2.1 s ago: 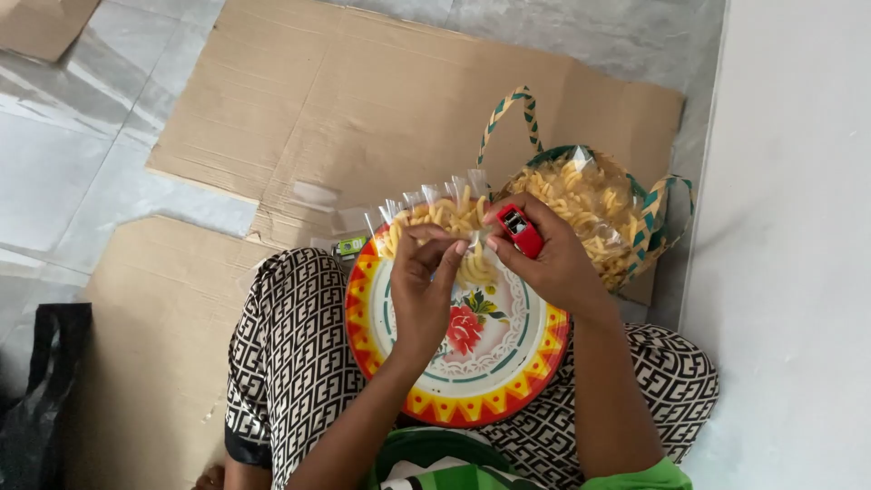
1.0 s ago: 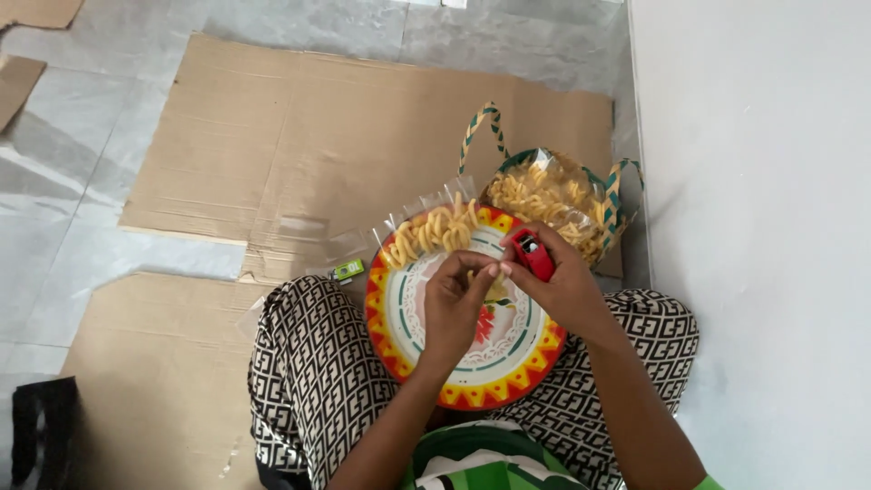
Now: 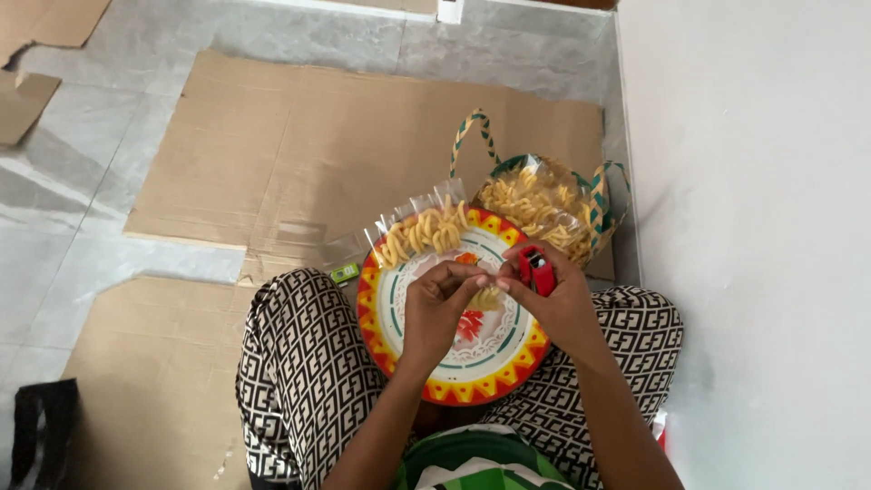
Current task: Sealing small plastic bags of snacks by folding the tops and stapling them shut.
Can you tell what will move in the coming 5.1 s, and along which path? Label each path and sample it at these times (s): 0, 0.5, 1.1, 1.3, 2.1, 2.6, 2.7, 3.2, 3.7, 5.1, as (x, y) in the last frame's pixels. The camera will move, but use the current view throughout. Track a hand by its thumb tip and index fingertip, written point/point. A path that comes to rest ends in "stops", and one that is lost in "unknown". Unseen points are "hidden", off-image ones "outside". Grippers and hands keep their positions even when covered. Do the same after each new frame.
red stapler: (536, 271) (553, 268) (566, 268) (563, 257) (553, 256) (553, 259) (550, 257) (550, 262) (508, 291) (549, 256)
small clear bag of yellow snacks: (487, 294) (498, 289) (468, 279) (461, 274) (471, 276) (472, 275) (471, 277) (471, 276) (464, 279) (483, 277)
left hand: (487, 281)/(485, 272) (506, 280)/(504, 267) (473, 272)/(472, 259) (471, 269)/(470, 260) (475, 278)/(478, 265) (480, 279)/(485, 265) (481, 281)/(485, 270) (481, 282)/(488, 268) (483, 302)/(482, 259) (473, 273)/(474, 267)
right hand: (500, 280)/(506, 259) (516, 267)/(529, 257) (609, 256)/(576, 250) (598, 251)/(568, 235) (526, 279)/(561, 232) (528, 280)/(561, 239) (525, 281)/(557, 236) (526, 279)/(555, 243) (496, 309)/(505, 267) (537, 275)/(556, 244)

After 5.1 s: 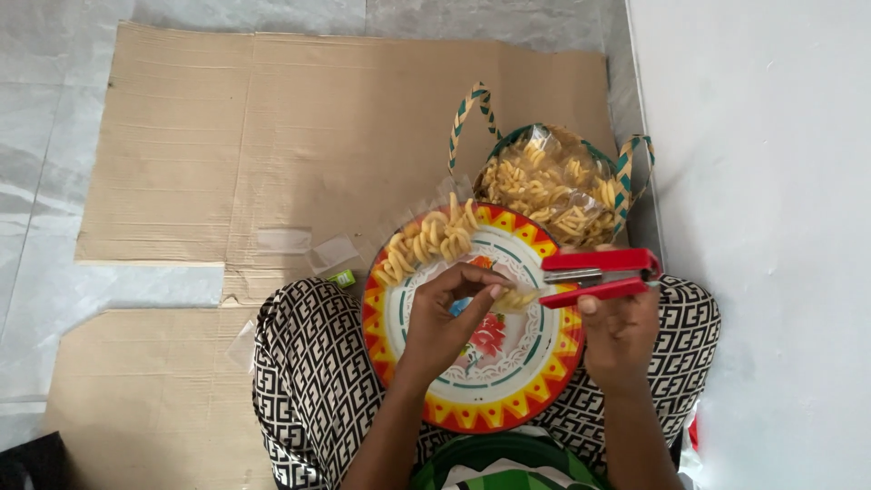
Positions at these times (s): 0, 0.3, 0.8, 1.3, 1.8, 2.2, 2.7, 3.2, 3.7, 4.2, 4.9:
red stapler: (599, 275) (595, 278) (569, 290) (544, 302) (523, 306) (529, 295) (594, 276) (609, 273) (707, 194) (622, 187) (606, 196)
small clear bag of yellow snacks: (513, 297) (511, 298) (496, 298) (491, 303) (479, 310) (479, 303) (493, 301) (533, 264) (656, 181) (596, 184) hidden
left hand: (500, 292)/(502, 284) (503, 293)/(504, 286) (515, 305)/(518, 293) (520, 326)/(513, 269) (508, 319)/(503, 284) (513, 325)/(502, 283) (493, 314)/(495, 298) (462, 281)/(461, 250) (276, 250)/(270, 237) (279, 248)/(270, 237) (269, 246)/(267, 235)
right hand: (586, 301)/(603, 257) (577, 303)/(607, 257) (551, 307)/(578, 267) (536, 312)/(550, 277) (513, 314)/(520, 283) (518, 312)/(526, 279) (585, 276)/(587, 258) (567, 272)/(574, 267) (681, 186)/(687, 184) (614, 197)/(628, 176) (608, 209)/(617, 199)

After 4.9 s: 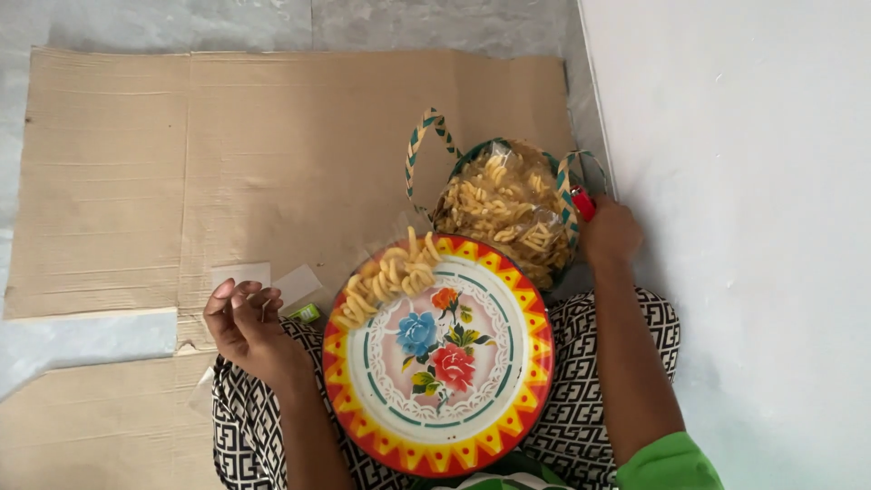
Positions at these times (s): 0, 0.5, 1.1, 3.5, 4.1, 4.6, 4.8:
red stapler: (582, 204) (608, 210) (578, 189) (534, 204) (588, 190) (587, 210) (587, 207)
right hand: (585, 217)/(594, 207) (601, 214)/(612, 200) (571, 198)/(584, 184) (532, 213)/(536, 191) (581, 204)/(589, 187) (589, 221)/(598, 208) (589, 218)/(597, 207)

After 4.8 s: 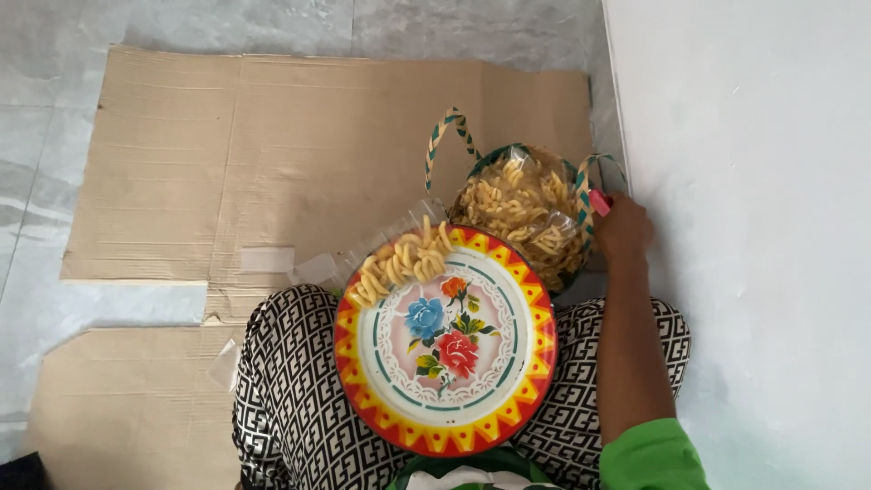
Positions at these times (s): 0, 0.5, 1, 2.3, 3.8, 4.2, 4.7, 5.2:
red stapler: (599, 203) (598, 204) (635, 203) (541, 243) (527, 243) (527, 233) (578, 209) (573, 238)
small clear bag of yellow snacks: (361, 289) (361, 289) (361, 289) (480, 272) (471, 286) (467, 285) (459, 283) (473, 305)
right hand: (600, 214)/(609, 204) (603, 216)/(617, 217) (622, 210)/(635, 212) (501, 249)/(506, 242) (487, 254)/(495, 250) (512, 223)/(506, 231) (594, 194)/(580, 185) (553, 278)/(582, 190)

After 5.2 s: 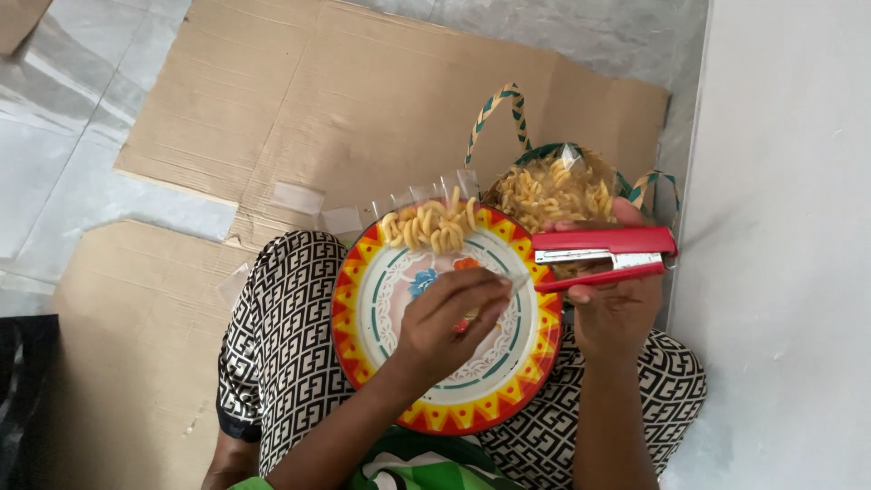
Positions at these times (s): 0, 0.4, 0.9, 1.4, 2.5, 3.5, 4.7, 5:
red stapler: (603, 256) (587, 262) (580, 266) (577, 268) (524, 274) (608, 246) (550, 267) (533, 273)
small clear bag of yellow snacks: (483, 302) (489, 305) (490, 306) (490, 310) (472, 287) (494, 286) (469, 295) (473, 283)
left hand: (503, 298)/(506, 283) (514, 311)/(518, 300) (515, 314)/(520, 306) (518, 319)/(514, 302) (501, 302)/(492, 266) (483, 274)/(484, 266) (493, 296)/(496, 280) (502, 300)/(488, 260)
right hand: (571, 291)/(625, 209) (561, 296)/(590, 225) (563, 296)/(575, 239) (564, 294)/(570, 248) (503, 291)/(518, 256) (607, 270)/(615, 225) (539, 292)/(560, 248) (506, 295)/(526, 254)

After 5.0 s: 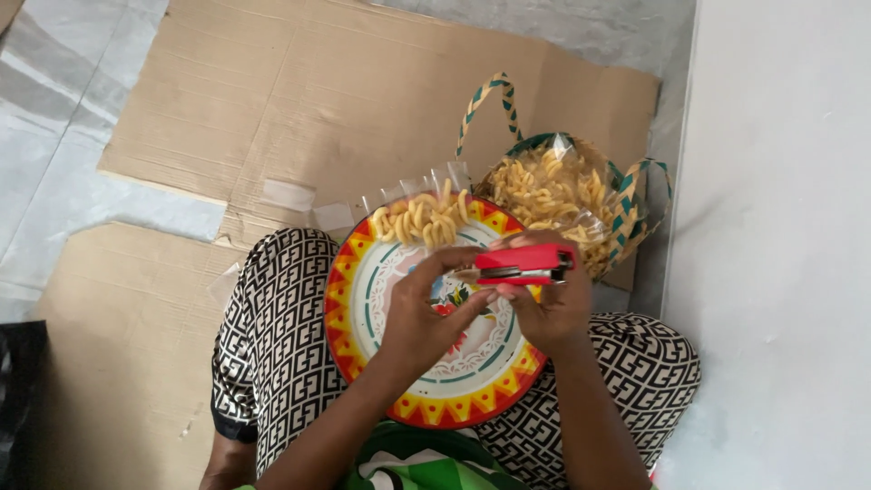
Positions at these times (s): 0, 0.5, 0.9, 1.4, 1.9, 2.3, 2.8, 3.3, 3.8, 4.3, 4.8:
red stapler: (524, 265) (498, 275) (500, 282) (568, 237) (535, 260) (745, 247) (702, 235) (652, 240) (632, 243) (627, 251) (613, 264)
small clear bag of yellow snacks: (464, 278) (452, 285) (449, 287) (480, 283) (471, 263) (695, 206) (650, 233) (629, 221) (624, 218) hidden hidden
left hand: (494, 294)/(479, 254) (483, 297)/(469, 252) (490, 300)/(478, 257) (489, 296)/(485, 272) (464, 270)/(463, 240) (286, 209)/(288, 188) (285, 219)/(286, 204) stops
right hand: (497, 289)/(517, 247) (485, 289)/(505, 249) (484, 294)/(503, 256) (563, 248)/(562, 216) (495, 262)/(499, 250) (727, 219)/(742, 217) (672, 236)/(675, 231) (623, 247)/(634, 232) (615, 255)/(623, 235) (609, 264)/(616, 252) (598, 274)/(593, 251)

